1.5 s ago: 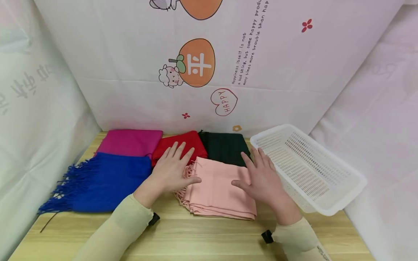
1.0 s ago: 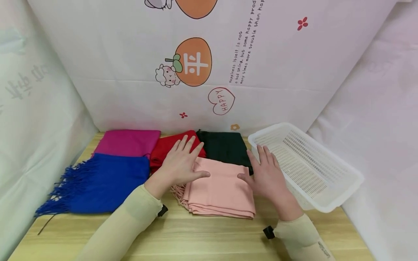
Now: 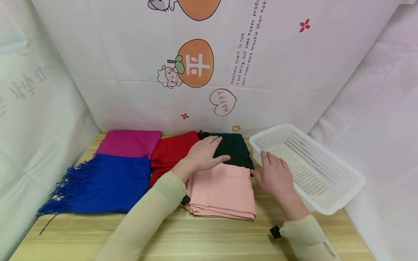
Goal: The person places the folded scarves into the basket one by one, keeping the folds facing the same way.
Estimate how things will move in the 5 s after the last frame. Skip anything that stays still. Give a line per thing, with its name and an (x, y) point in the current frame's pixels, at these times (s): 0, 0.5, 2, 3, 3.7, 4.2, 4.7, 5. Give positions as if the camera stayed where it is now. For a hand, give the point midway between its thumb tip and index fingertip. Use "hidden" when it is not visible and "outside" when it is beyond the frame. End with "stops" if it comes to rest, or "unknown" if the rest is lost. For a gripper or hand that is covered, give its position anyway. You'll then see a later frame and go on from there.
left hand: (229, 148) (235, 144) (246, 143) (252, 147) (255, 149) stops
right hand: (262, 162) (267, 160) (271, 160) (270, 162) (270, 163) (270, 164) (271, 166) (272, 167)

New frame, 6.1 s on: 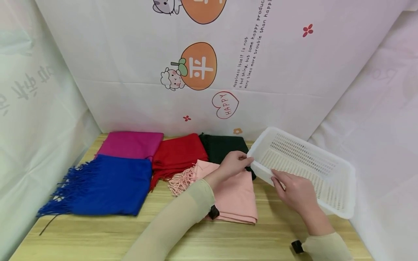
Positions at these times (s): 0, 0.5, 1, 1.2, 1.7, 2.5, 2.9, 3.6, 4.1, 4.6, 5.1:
white plastic basket: (302, 171) (301, 170) (302, 170) (302, 170) (302, 169) (302, 168) (303, 168) (302, 167) (301, 165) stops
left hand: (257, 160) (258, 161) (259, 164) (259, 166) (259, 169) (258, 165) (259, 158) (260, 161) (260, 164) (260, 166) (263, 168)
right hand: (276, 174) (278, 176) (280, 177) (281, 178) (282, 180) (278, 176) (275, 175) (276, 178) (277, 180) (279, 181) (281, 182)

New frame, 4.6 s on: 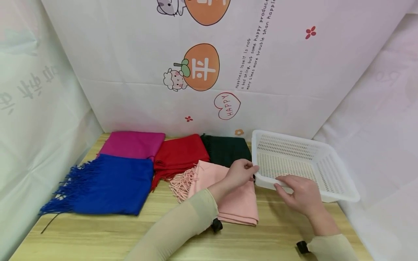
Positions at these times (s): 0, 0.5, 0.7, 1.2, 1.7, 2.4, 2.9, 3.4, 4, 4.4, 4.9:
left hand: (262, 167) (264, 169) (264, 170) (267, 173) (270, 176) (270, 177) (263, 172) (248, 168) (234, 167) (226, 168) (218, 168)
right hand: (281, 182) (283, 184) (283, 184) (286, 185) (289, 186) (290, 186) (288, 185) (280, 181) (270, 178) (263, 175) (254, 173)

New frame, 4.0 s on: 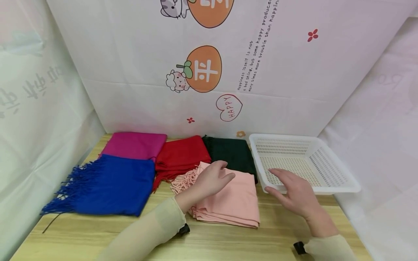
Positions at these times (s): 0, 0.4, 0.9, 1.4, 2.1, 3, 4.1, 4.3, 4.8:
left hand: (235, 168) (228, 169) (219, 169) (209, 164) (201, 166) (199, 178) (201, 185) stops
right hand: (271, 180) (265, 177) (256, 174) (247, 174) (239, 181) (240, 190) (249, 185) (250, 186) (252, 188)

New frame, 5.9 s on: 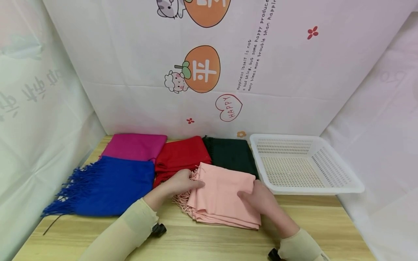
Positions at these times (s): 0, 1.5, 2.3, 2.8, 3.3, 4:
folded light pink scarf: (223, 195) (223, 194) (221, 193) (220, 190) (221, 186) (225, 179)
left hand: (203, 184) (203, 181) (200, 179) (200, 177) (201, 173) (204, 168)
right hand: (250, 188) (245, 184) (244, 182) (244, 178) (245, 174) (250, 167)

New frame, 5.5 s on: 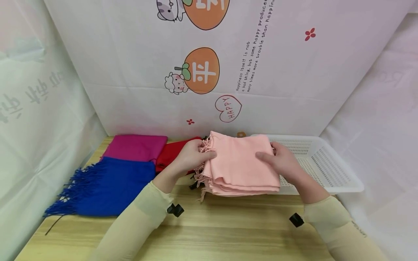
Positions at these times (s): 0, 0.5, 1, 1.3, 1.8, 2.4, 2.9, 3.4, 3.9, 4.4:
folded light pink scarf: (240, 163) (247, 162) (253, 163) (256, 163) (260, 162) (266, 162) (272, 163) (277, 163) (281, 163) (284, 163)
left hand: (215, 154) (224, 154) (231, 155) (234, 155) (238, 154) (243, 155) (250, 155) (256, 156) (261, 156) (262, 155)
right hand: (263, 151) (270, 151) (275, 150) (279, 150) (283, 148) (288, 149) (294, 149) (299, 149) (304, 148) (306, 148)

